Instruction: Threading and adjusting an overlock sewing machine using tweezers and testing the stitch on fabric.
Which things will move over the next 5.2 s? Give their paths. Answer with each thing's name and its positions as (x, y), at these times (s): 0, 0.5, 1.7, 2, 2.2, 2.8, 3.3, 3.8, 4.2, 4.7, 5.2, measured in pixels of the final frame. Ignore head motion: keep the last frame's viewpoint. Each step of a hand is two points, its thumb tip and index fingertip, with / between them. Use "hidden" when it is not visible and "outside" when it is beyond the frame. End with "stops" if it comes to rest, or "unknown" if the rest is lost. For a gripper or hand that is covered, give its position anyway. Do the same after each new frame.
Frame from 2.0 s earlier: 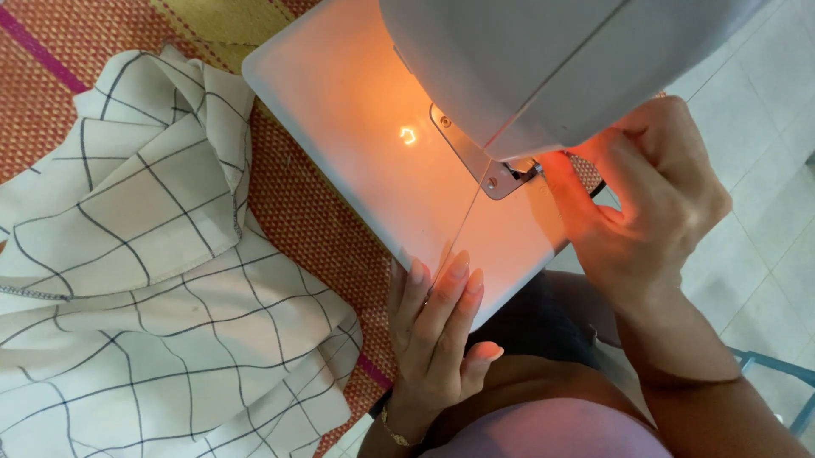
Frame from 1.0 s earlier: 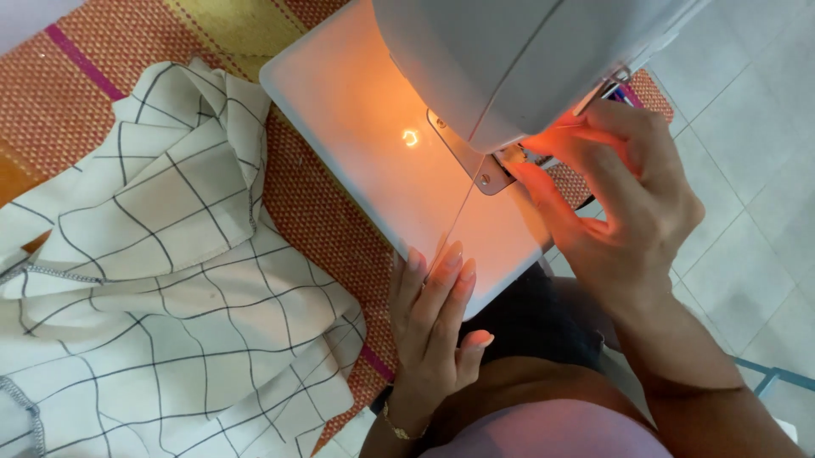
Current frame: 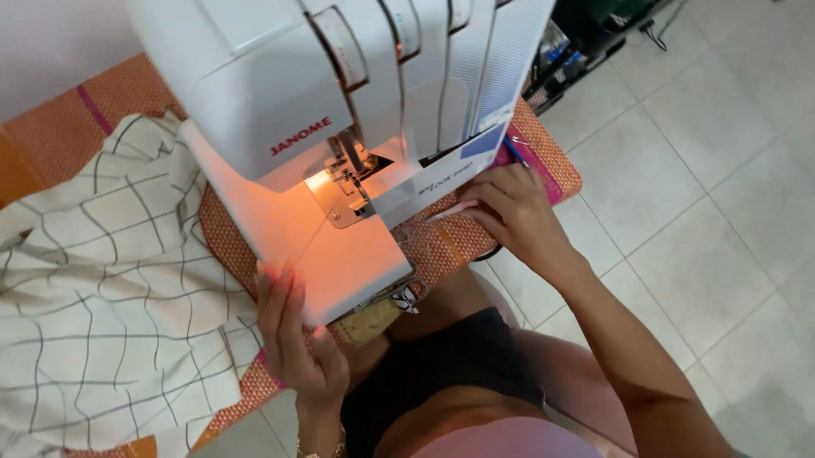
pink tweezers: (456, 209) (418, 181) (351, 172) (358, 168) (351, 167) (371, 161) (378, 156) (378, 154) (405, 175) (411, 217) (389, 227)
left hand: (315, 333)/(297, 287) (327, 336)/(305, 283) (310, 346)/(299, 290) (309, 347)/(297, 290) (305, 347)/(293, 292) (269, 161)/(312, 132) (268, 172)/(301, 155) (287, 156)/(320, 142) (253, 152)/(289, 124) (241, 126)/(242, 87) (187, 115)/(188, 84)
right hand: (462, 211)/(462, 199) (430, 157)/(434, 156) (391, 139)/(396, 159) (393, 134)/(399, 155) (395, 128)/(393, 155) (388, 157)/(396, 161) (380, 159)/(390, 170) (398, 155)/(390, 158) (422, 182)/(427, 174) (429, 225)/(424, 219) (406, 242)/(406, 233)

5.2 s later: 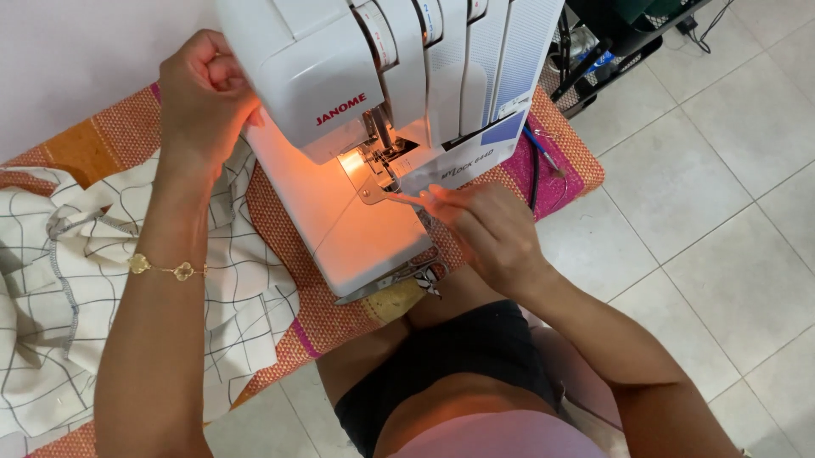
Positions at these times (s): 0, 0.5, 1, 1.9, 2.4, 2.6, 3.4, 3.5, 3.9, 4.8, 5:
pink tweezers: (418, 200) (472, 184) (455, 166) (398, 151) (407, 148) (409, 153) (483, 216) stops
left hand: (247, 101)/(250, 73) (231, 39)/(211, 41) (281, 144)/(309, 152) (319, 90)/(320, 101) (282, 152)/(278, 165) (296, 203)/(294, 215) (438, 378)/(437, 364) (424, 354)/(426, 349) (431, 346)/(431, 335) (476, 337)/(463, 331) (463, 332)/(457, 333)
right hand: (432, 212)/(432, 203) (470, 189)/(475, 181) (449, 169)/(449, 151) (403, 157)/(393, 150) (411, 155)/(407, 161) (423, 161)/(415, 148) (503, 233)/(510, 231) (490, 281)/(489, 272) (460, 296)/(466, 299) (514, 302)/(507, 314) (512, 307)/(507, 315)

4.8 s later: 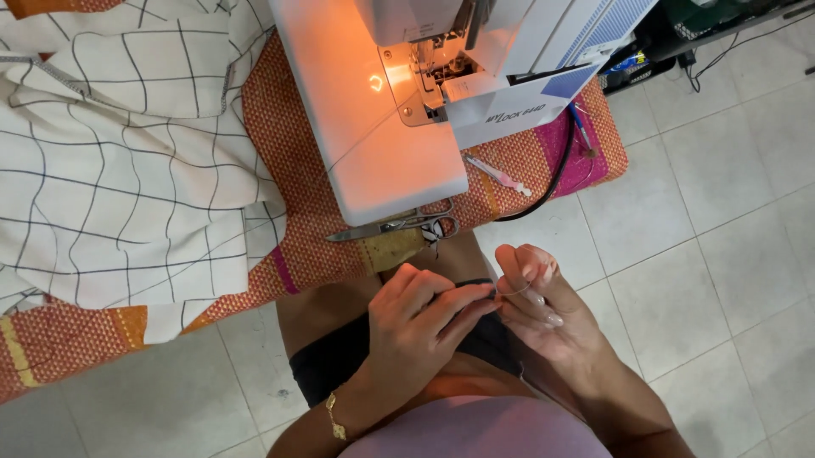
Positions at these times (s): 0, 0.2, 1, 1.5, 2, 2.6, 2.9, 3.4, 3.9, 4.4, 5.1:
white sewing thread: (512, 290) (515, 296) (458, 269) (463, 264) (470, 243) (438, 80) hidden hidden hidden hidden hidden
left hand: (494, 298)/(483, 288) (482, 289)/(476, 289) (428, 271)/(445, 267) (428, 260)/(456, 247) (420, 238)/(429, 233) (381, 235)/(368, 176) (368, 232)/(372, 183) (363, 234)/(371, 184) stops
right hand: (543, 268)/(529, 279) (534, 274)/(522, 282) (472, 273)/(472, 269) (477, 273)/(475, 268) (479, 238)/(478, 235) (461, 86)/(451, 95) (479, 92)/(471, 107) (489, 96)/(476, 113) (482, 96)/(471, 107) (480, 92)/(464, 103) (479, 90)/(464, 101)

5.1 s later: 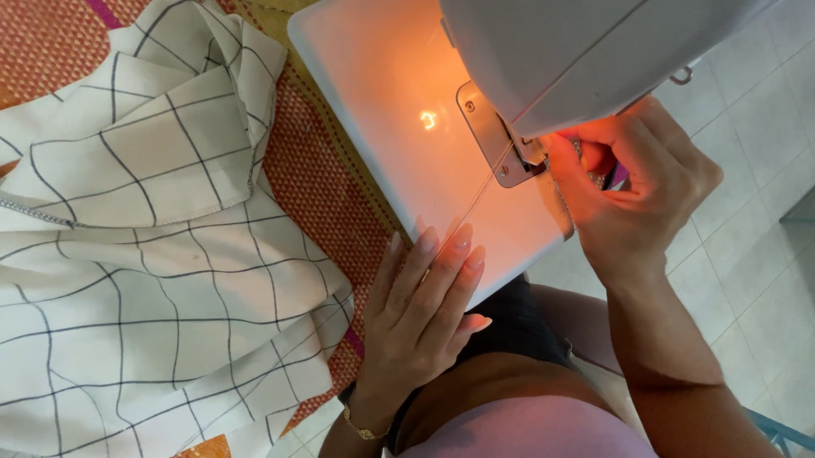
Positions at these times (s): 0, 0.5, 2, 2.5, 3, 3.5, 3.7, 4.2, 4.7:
pink tweezers: (569, 190) (569, 190) (569, 190) (656, 167) (682, 150) (791, 170) (723, 133) (672, 128) (666, 119)
left hand: (486, 326)/(476, 262) (486, 324)/(476, 259) (488, 320)/(475, 260) (483, 314)/(470, 262) (477, 315)/(465, 266) stops
right hand: (572, 123)/(562, 142) (582, 129)/(561, 137) (646, 158)/(648, 162) (638, 173)/(647, 158) (638, 129)/(644, 141) (716, 145)/(730, 139) (690, 108)/(671, 117) (630, 108)/(669, 112) (628, 109)/(676, 93)

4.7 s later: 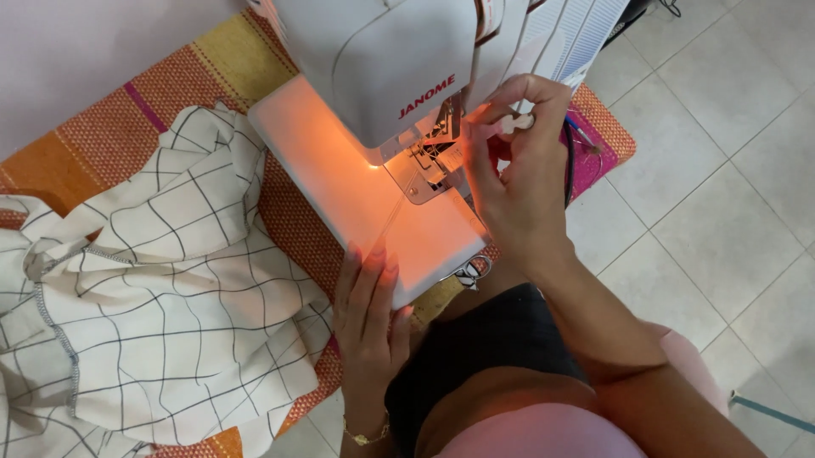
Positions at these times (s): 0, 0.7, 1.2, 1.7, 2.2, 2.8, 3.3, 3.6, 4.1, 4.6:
pink tweezers: (492, 127) (491, 123) (488, 122) (489, 120) (488, 122) (517, 150) (480, 178) (468, 171) stops
right hand: (476, 124)/(498, 107) (471, 126)/(493, 113) (473, 128)/(495, 113) (467, 125)/(495, 111) (469, 126)/(495, 110) (495, 147)/(533, 145) (487, 173)/(489, 170) (492, 167)/(487, 172) (489, 164)/(487, 170) (496, 167)/(488, 169)

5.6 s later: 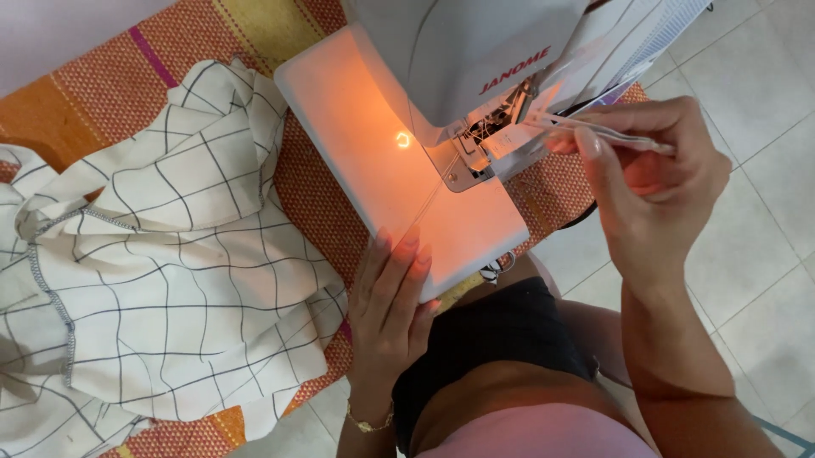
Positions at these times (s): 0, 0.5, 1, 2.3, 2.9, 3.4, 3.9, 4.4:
pink tweezers: (601, 132) (580, 122) (553, 119) (558, 126) (537, 136) (535, 114) (558, 118) (558, 105)
left hand: (431, 302)/(426, 257) (427, 304)/(414, 261) (422, 305)/(408, 263) (426, 311)/(413, 260) (346, 106)/(351, 110) (377, 109)/(375, 101) (372, 103)/(367, 90) (318, 139)/(308, 124)
right hand: (583, 125)/(600, 129) (552, 106)/(548, 117) (531, 106)/(541, 122) (541, 107)/(540, 124) (515, 118)/(521, 120) (516, 116)/(529, 115) (566, 112)/(555, 135) (565, 109)/(566, 130)

